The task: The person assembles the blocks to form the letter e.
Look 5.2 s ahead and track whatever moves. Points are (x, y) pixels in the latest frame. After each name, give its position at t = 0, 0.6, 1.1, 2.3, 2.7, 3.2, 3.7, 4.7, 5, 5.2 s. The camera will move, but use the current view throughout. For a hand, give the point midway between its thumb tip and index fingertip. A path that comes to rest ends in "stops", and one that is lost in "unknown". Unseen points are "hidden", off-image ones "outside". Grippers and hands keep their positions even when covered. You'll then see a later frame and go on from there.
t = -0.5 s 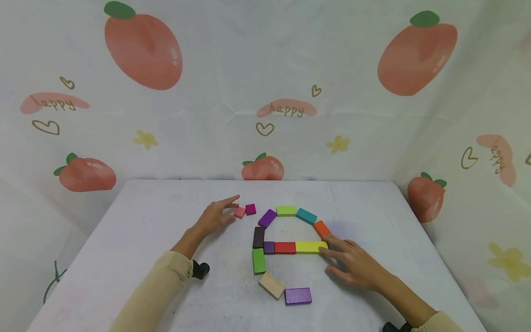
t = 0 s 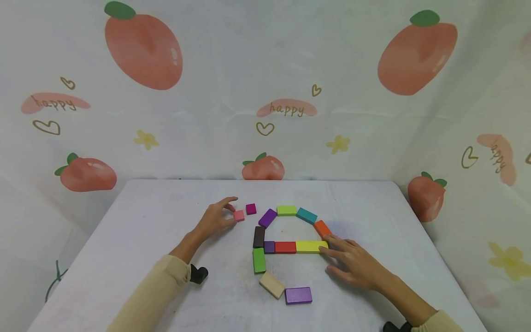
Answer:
small light pink block: (239, 216) (265, 229) (294, 258) (320, 293) stops
left hand: (234, 210) (261, 226) (292, 255) (319, 296) (319, 299) (317, 303) (316, 301) (318, 298) (309, 275) (288, 240)

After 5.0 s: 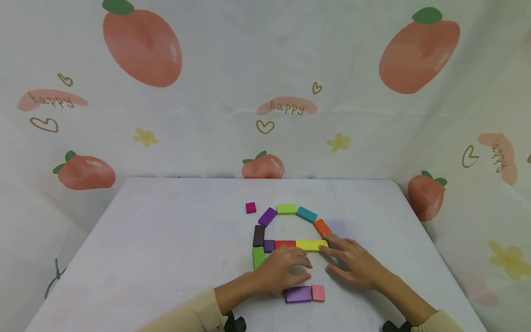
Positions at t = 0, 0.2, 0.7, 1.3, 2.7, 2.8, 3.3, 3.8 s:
small magenta block: (251, 207) (251, 207) (251, 207) (249, 209) (332, 287) (334, 291) stops
left hand: (309, 274) (288, 239) (251, 207) (245, 205) (333, 283) (335, 287) (335, 291) (333, 292)

